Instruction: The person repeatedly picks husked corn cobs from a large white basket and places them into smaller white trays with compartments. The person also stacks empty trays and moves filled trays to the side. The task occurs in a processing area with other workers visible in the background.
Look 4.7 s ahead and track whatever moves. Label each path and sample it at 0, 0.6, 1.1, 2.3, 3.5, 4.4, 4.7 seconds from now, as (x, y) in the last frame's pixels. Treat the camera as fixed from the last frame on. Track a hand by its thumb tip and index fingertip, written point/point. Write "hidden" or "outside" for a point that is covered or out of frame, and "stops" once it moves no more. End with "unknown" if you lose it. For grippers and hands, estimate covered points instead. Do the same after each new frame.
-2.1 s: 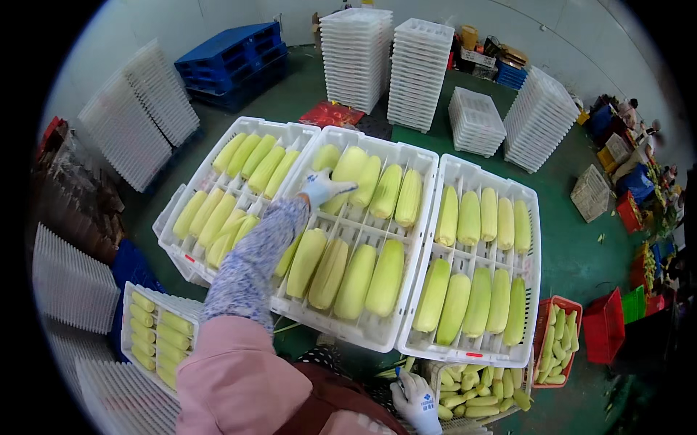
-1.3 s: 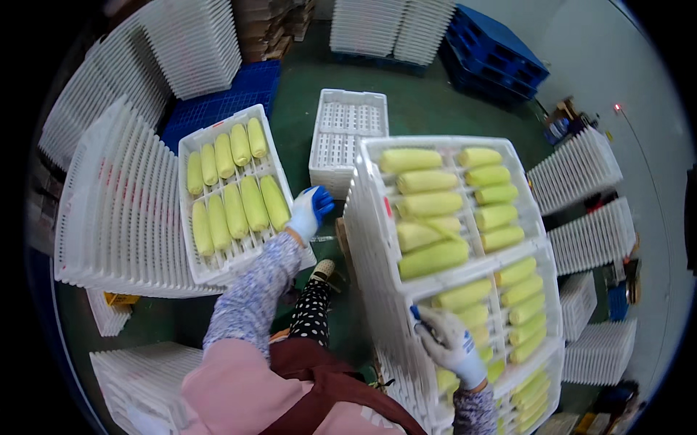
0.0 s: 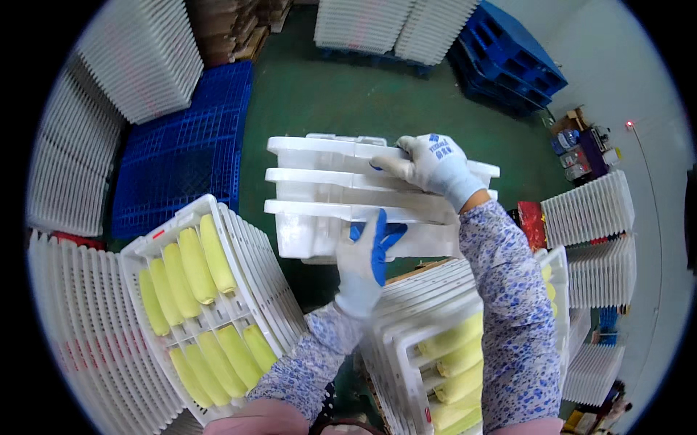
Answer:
white compartment tray: (376, 158) hidden outside (530, 419) outside outside outside
white compartment tray: (376, 189) outside outside outside outside outside outside
white compartment tray: (365, 228) hidden hidden outside stops
left hand: (379, 221)/(384, 207) outside outside outside outside outside outside/(585, 413)

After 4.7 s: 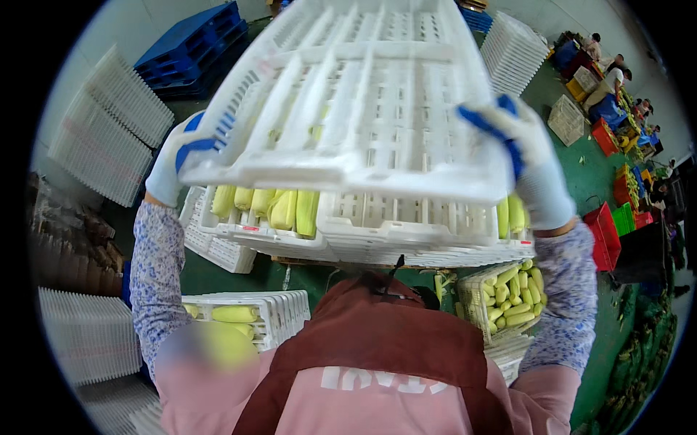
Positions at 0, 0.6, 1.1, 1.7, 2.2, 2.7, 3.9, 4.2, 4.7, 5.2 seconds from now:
white compartment tray: (354, 98) (283, 149) (261, 147) (276, 140) (276, 140) (276, 140) hidden hidden hidden hidden
white compartment tray: (403, 215) (403, 215) (403, 215) (422, 142) (439, 139) (544, 162) hidden hidden hidden hidden
left hand: (211, 137)/(224, 114) (210, 193)/(203, 175) (206, 196)/(205, 177) (307, 202)/(298, 167) (352, 177)/(341, 148) (497, 194)/(492, 167) (528, 308)/(529, 303) (511, 312)/(509, 309) (507, 299)/(504, 298) (514, 292)/(505, 300)
right hand: (479, 112)/(470, 97) (320, 191)/(337, 188) (309, 241)/(310, 228) (499, 227)/(517, 218) (528, 216)/(532, 214) (585, 225)/(586, 221) (475, 334)/(472, 338) (515, 324)/(514, 329) (508, 314)/(514, 324) (517, 312)/(515, 321)

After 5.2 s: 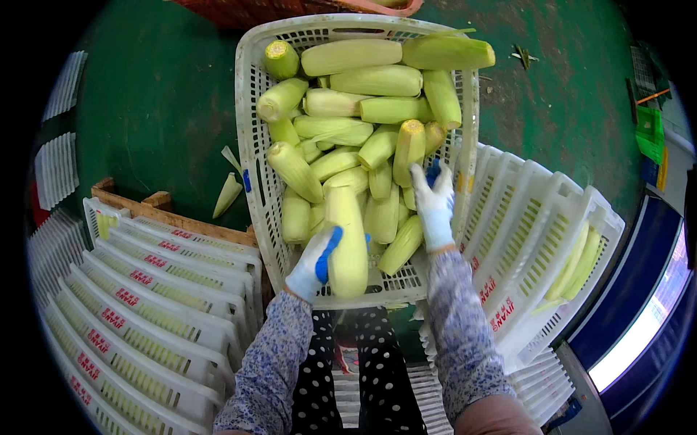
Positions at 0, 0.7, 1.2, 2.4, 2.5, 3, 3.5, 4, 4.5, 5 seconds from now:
pale yellow-green corn cob: (346, 241) (372, 263) (473, 373) (487, 356) (487, 356) (487, 356) (487, 356) hidden hidden hidden
yellowish corn cob: (409, 152) (427, 278) (499, 369) (494, 350) (494, 350) (494, 350) (494, 350) hidden hidden hidden
light green corn cob: (401, 246) (401, 246) (401, 246) (401, 246) (401, 246) (401, 246) (401, 246) (403, 255) (330, 280) (294, 294)
pale green corn cob: hidden hidden hidden hidden hidden hidden (387, 209) (387, 209) (387, 213) (332, 279)
left hand: (334, 229)/(356, 223) (367, 250)/(388, 245) (504, 385)/(490, 366) (422, 376)/(418, 368) (417, 389)/(415, 374) (535, 311)/(536, 304) (363, 351)/(344, 333) (360, 307)/(357, 277) (318, 263)/(340, 254) (261, 282)/(308, 268)
right hand: (413, 169)/(437, 163) (436, 281)/(427, 257) (500, 372)/(507, 357) (487, 367)/(487, 371) (484, 371)/(482, 375) (473, 378)/(471, 375) (388, 368)/(395, 357) (404, 245)/(409, 239) (377, 217)/(402, 210) (385, 199)/(396, 182)

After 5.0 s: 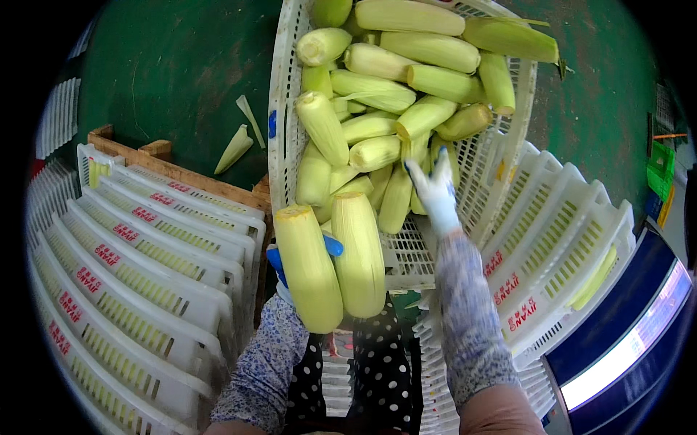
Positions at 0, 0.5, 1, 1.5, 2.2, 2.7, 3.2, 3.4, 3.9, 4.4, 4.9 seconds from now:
light green corn cob: (307, 269) (316, 253) (274, 289) (258, 275) (241, 282) (251, 287) (253, 291) (284, 323) outside outside outside
pale green corn cob: (357, 256) (350, 230) (330, 285) (321, 288) (313, 291) (320, 294) (319, 288) (321, 279) hidden hidden hidden
light green corn cob: (420, 179) (408, 276) (323, 332) (302, 342) (299, 337) (309, 340) (315, 333) (333, 317) outside outside outside
pale green corn cob: (322, 128) (322, 128) (322, 128) (387, 161) (404, 188) (341, 144) (360, 177) (390, 297) outside outside outside
pale corn cob: hidden hidden hidden hidden (388, 166) (375, 160) (390, 165) (410, 253) outside outside outside
left hand: (268, 250)/(326, 240) (297, 254)/(338, 224) (294, 278)/(326, 268) (322, 253)/(309, 256) (270, 288)/(295, 274) (275, 289)/(297, 274) (274, 290)/(296, 272) (269, 316)/(291, 295) outside outside outside
right hand: (416, 175)/(430, 159) (425, 308)/(432, 266) (332, 168)/(375, 137) (379, 169)/(379, 153) (407, 195)/(402, 185) (350, 146)/(358, 145) (364, 188)/(367, 182) (402, 328)/(394, 297) outside outside outside

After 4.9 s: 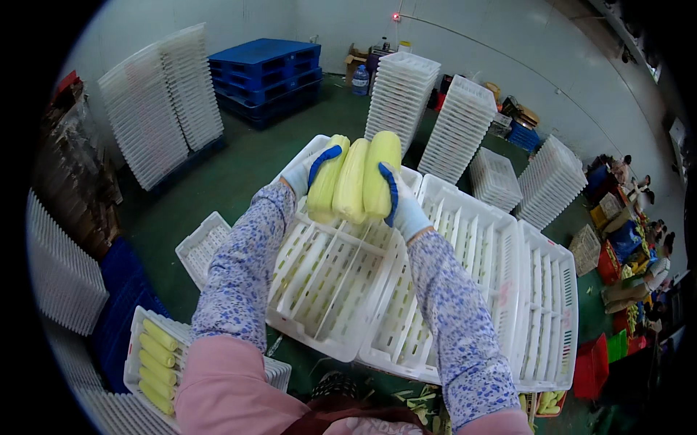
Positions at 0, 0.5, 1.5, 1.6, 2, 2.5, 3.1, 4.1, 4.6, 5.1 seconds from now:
light green corn cob: (327, 177) (316, 165) (304, 181) (304, 181) (304, 181) (304, 181) hidden hidden hidden hidden
light green corn cob: (351, 181) (345, 191) (354, 172) (332, 174) (325, 187) (325, 187) hidden hidden hidden hidden
pale green corn cob: (381, 174) (395, 208) (391, 216) (391, 216) (391, 216) (391, 216) hidden hidden hidden hidden
pale corn cob: (466, 330) (367, 178) (367, 178) (367, 178) (376, 183) (372, 204) hidden hidden hidden hidden
long green corn cob: (527, 427) (527, 427) (527, 427) (527, 427) (527, 427) (527, 427) (527, 427) (524, 426) (518, 414) (509, 425)
left hand: (336, 147)/(344, 143) (326, 142)/(305, 142) (351, 193)/(342, 168) (342, 181)/(331, 163) (373, 198)/(364, 167) (362, 216)/(364, 188) (518, 317)/(522, 297) (508, 421)/(505, 420) (518, 419)/(519, 410) (508, 426)/(515, 419)
right hand: (383, 166)/(371, 170) (390, 202)/(409, 207) (392, 241)/(402, 247) (400, 241)/(408, 251) (373, 239)/(380, 245) (446, 310)/(442, 317) (483, 426)/(480, 419) (525, 434)/(530, 431) (532, 416)/(526, 419) (523, 412)/(524, 419)

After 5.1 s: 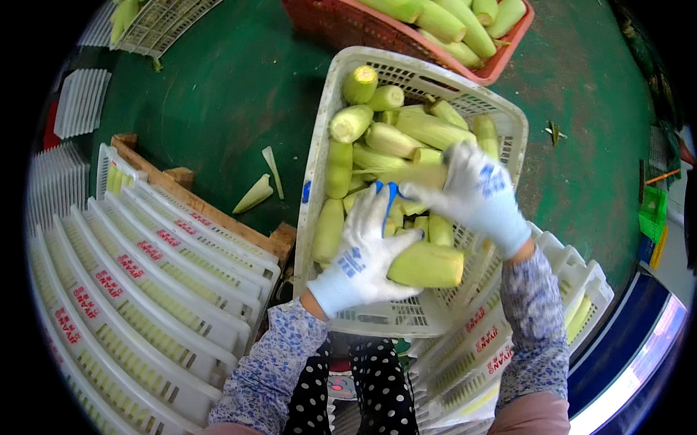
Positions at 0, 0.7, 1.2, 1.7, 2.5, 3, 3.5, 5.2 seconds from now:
long green corn cob: (419, 264) (420, 252) (337, 256) (329, 273) (481, 432) outside hidden hidden
cream-colored corn cob: (419, 177) (384, 226) (375, 232) (351, 255) (424, 324) (431, 398) (467, 389) (350, 243)
short green corn cob: (454, 167) (454, 167) (454, 167) (443, 159) (483, 340) (498, 397) (518, 404) hidden
light green corn cob: (436, 130) (436, 130) (436, 130) (436, 130) (436, 130) (436, 130) (436, 130) (423, 185)
left hand: (414, 284)/(417, 233) (333, 239)/(356, 208) (297, 229)/(320, 204) (300, 243)/(346, 219) (350, 324)/(409, 299) (421, 401)/(442, 391) (486, 410)/(487, 394) (319, 224)/(372, 209)
right hand: (413, 190)/(455, 167) (383, 319)/(419, 268) (530, 360)/(499, 343) (444, 165)/(440, 143) (502, 324)/(473, 315) (489, 399)/(503, 390) (482, 432)/(476, 409) (424, 203)/(422, 181)

